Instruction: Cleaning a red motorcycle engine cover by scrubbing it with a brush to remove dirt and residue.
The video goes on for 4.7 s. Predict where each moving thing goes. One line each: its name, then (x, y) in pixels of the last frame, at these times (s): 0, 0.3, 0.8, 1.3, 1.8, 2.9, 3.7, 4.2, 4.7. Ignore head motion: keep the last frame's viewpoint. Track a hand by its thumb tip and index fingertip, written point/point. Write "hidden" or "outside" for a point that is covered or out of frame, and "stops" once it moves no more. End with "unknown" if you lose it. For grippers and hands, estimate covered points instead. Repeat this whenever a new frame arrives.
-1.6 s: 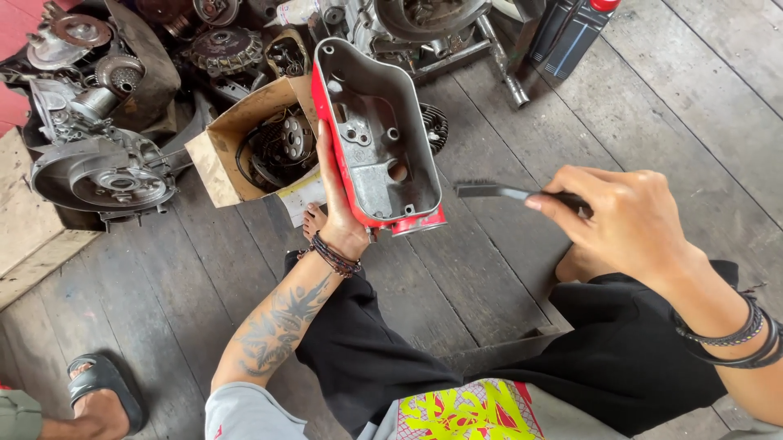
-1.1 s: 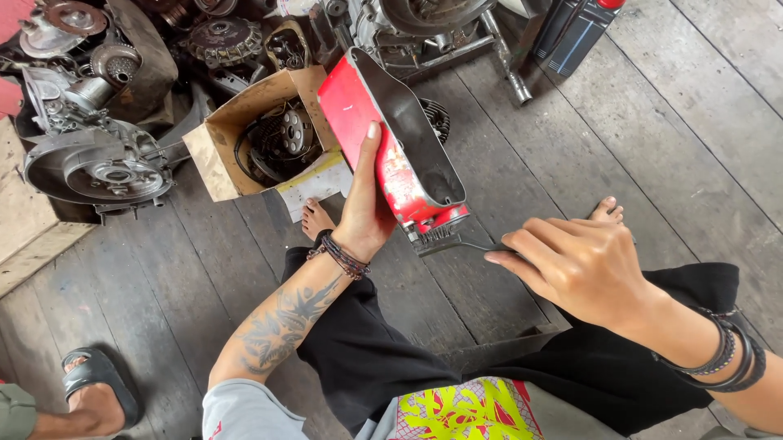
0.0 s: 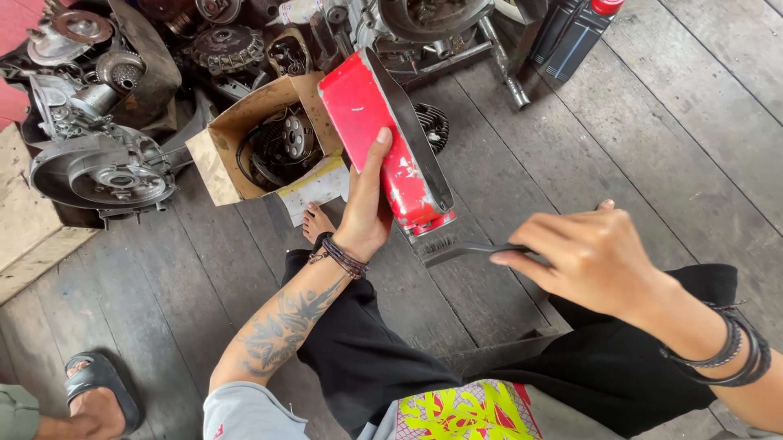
red metal engine cover: (387, 139) (386, 139) (388, 139) (386, 149) (388, 147) (364, 129) (439, 130) (418, 149) (428, 157)
black wire brush: (502, 249) (504, 235) (495, 243) (534, 215) (530, 202) (543, 153) (526, 146) (518, 170) (480, 212)
left hand: (382, 139)/(392, 136) (376, 132)/(397, 133) (377, 134)/(392, 135) (370, 131)/(392, 135) (353, 125)/(388, 124) (365, 131)/(364, 124) (372, 119)/(419, 119) (371, 110)/(377, 132) (382, 147)/(389, 172)
right hand: (503, 247)/(532, 250) (506, 228)/(535, 234) (494, 234)/(523, 240) (539, 213)/(555, 213) (534, 200)/(556, 202) (532, 178)/(522, 164) (501, 167)/(489, 171) (515, 179)/(499, 161) (489, 226)/(480, 219)

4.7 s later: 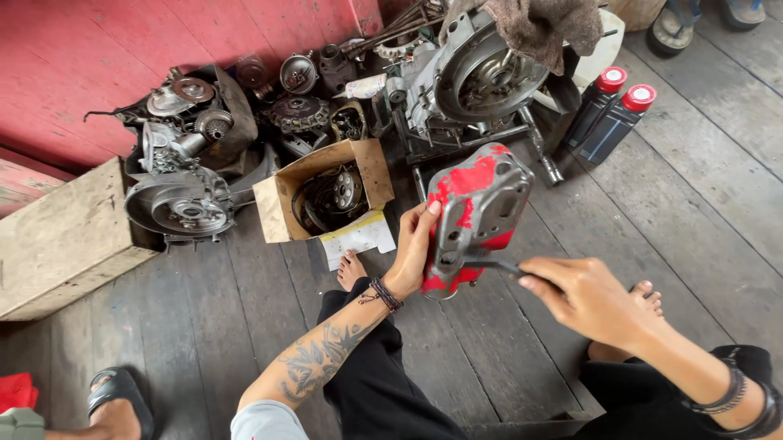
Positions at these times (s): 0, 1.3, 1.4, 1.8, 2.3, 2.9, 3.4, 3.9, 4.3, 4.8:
black wire brush: (519, 271) (571, 232) (543, 254) (524, 272) (534, 262) (600, 228) (592, 233) (586, 242) (605, 242) (590, 244)
left hand: (435, 206)/(439, 228) (446, 216)/(453, 235) (444, 216)/(452, 233) (448, 216)/(447, 237) (439, 212)/(447, 229) (441, 217)/(452, 232) (433, 219)/(444, 223) (445, 236)/(445, 228) (432, 234)/(437, 226) (432, 230)/(436, 224)
right hand: (527, 284)/(518, 277) (571, 241)/(568, 241) (547, 266)/(544, 260) (533, 283)/(533, 280) (542, 270)/(544, 269) (596, 232)/(608, 212) (598, 241)/(602, 224) (594, 250)/(595, 243) (614, 254)/(611, 245) (600, 253)/(598, 242)

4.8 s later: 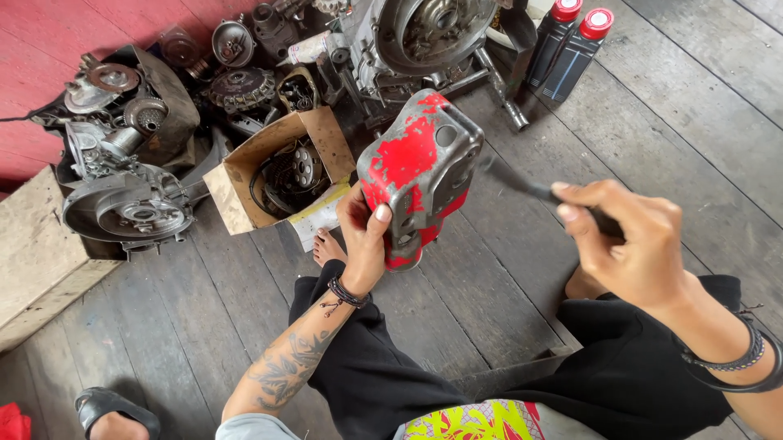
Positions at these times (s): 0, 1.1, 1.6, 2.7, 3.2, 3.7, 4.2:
black wire brush: (553, 198) (560, 201) (544, 207) (480, 242) (509, 231) (506, 239) (494, 232)
left hand: (384, 207)/(391, 198) (394, 209)/(400, 199) (395, 214)/(393, 206) (398, 196)/(400, 194) (379, 195)/(389, 182) (377, 199)/(391, 193) (381, 194)/(381, 210)
right hand: (564, 206)/(561, 196) (576, 209)/(575, 204) (558, 215)/(556, 209) (502, 247)/(490, 233) (522, 240)/(522, 234) (515, 250)/(508, 246) (512, 237)/(500, 235)

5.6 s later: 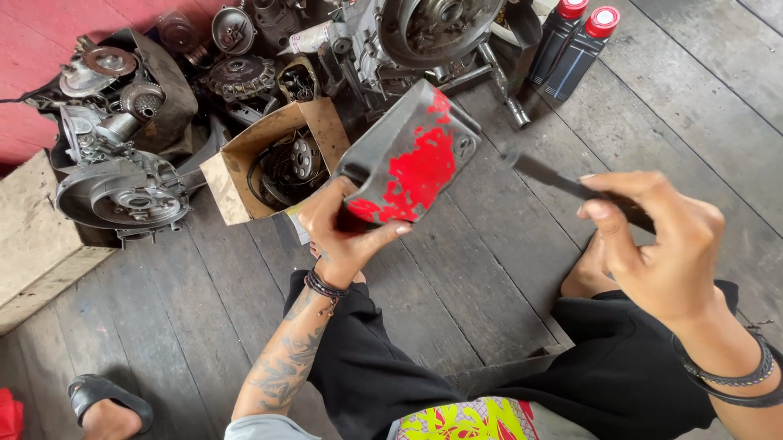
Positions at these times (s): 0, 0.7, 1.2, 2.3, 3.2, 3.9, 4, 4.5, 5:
red metal engine cover: (410, 156) (411, 179) (415, 184) (413, 197) (410, 191) (399, 166) (392, 158) (423, 184) (424, 186)
black wire brush: (581, 191) (562, 198) (572, 183) (555, 196) (555, 195) (541, 210) (541, 207) (518, 215) (494, 229)
left hand: (412, 223)/(364, 194) (430, 239)/(372, 226) (428, 248)/(374, 228) (422, 257)/(362, 241) (427, 254)/(376, 233) (392, 235)/(343, 187) (381, 219)/(358, 183) (375, 177)/(398, 187) (378, 162)/(383, 176)
right hand: (586, 202)/(593, 182) (573, 209)/(570, 195) (578, 196)/(577, 182) (563, 216)/(561, 203) (564, 214)/(563, 202) (547, 228)/(540, 210) (547, 221)/(544, 208) (524, 232)/(515, 218) (508, 239)/(493, 236)

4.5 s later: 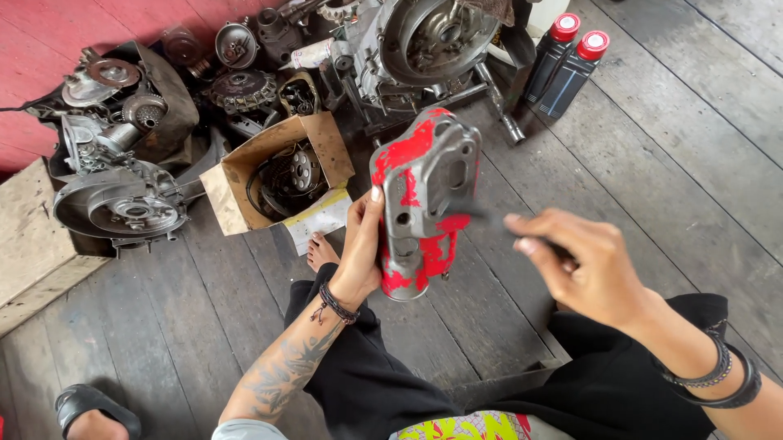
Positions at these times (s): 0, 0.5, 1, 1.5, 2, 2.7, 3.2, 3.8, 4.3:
red metal engine cover: (423, 198) (424, 200) (446, 211) (447, 215) stops
black wire brush: (516, 229) (492, 242) (528, 211) (510, 239) (524, 231) (535, 232) (540, 231) (556, 219) (545, 236)
left hand: (377, 190)/(399, 200) (380, 176)/(384, 190) (400, 192)/(420, 210) (406, 196)/(416, 218) (411, 201)/(422, 220) stops
right hand: (522, 246)/(513, 231) (506, 252)/(492, 249) (534, 219)/(525, 201) (517, 245)/(522, 237) (526, 234)/(542, 230) (521, 234)/(534, 231) (527, 230)/(542, 227) (547, 216)/(566, 216) (531, 229)/(546, 234)

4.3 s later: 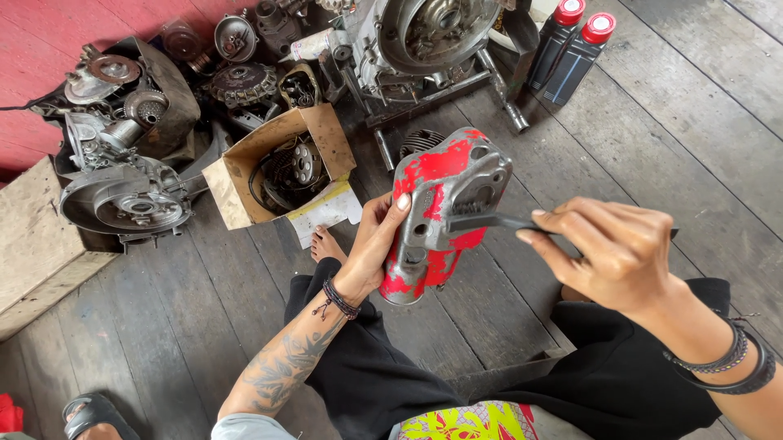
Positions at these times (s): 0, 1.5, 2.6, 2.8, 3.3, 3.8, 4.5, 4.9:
black wire brush: (544, 227) (575, 213) (610, 198) (575, 222) (599, 209) (593, 218) (583, 217) (553, 231)
left hand: (406, 199)/(417, 213) (420, 207)/(428, 216) (419, 209)/(425, 218) (419, 208)/(426, 216) (405, 203)/(416, 215) (401, 202)/(411, 217) (381, 194)/(400, 196) (405, 196)/(419, 208)
right hand: (531, 221)/(546, 226) (528, 203)/(539, 214) (570, 189)/(579, 200) (525, 218)/(533, 226) (560, 199)/(568, 211) (545, 215)/(558, 223) (544, 212)/(554, 224) (516, 224)/(522, 231)

